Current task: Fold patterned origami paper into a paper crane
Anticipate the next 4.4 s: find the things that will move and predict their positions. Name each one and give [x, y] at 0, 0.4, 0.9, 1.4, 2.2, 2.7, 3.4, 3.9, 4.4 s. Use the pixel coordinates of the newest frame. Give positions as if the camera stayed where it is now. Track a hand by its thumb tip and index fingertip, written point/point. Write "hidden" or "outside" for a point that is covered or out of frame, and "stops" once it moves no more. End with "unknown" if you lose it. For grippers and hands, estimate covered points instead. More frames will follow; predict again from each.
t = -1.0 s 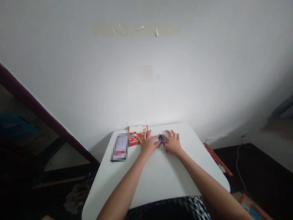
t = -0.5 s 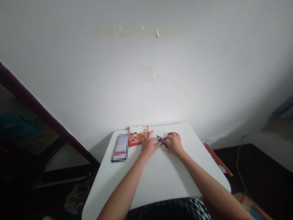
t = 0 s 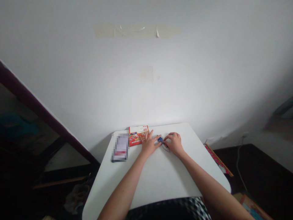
blue patterned origami paper: [162, 142] [160, 142] [158, 142] [165, 137] [162, 139] [161, 143] stops
right hand: [164, 141]/[164, 140] [164, 142]/[164, 141] [164, 141]/[163, 141] [169, 137]/[168, 138] [163, 141]/[162, 142] stops

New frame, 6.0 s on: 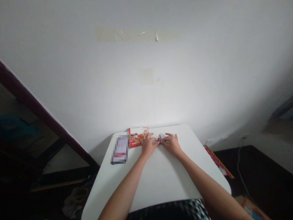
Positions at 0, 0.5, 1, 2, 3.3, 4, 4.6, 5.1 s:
right hand: [162, 141]/[162, 144] [162, 140]/[162, 144] [162, 140]/[162, 143] [163, 142]/[162, 141] [162, 141]/[162, 139] [162, 142]/[163, 140] [162, 142]/[163, 139] [162, 142]/[162, 138]

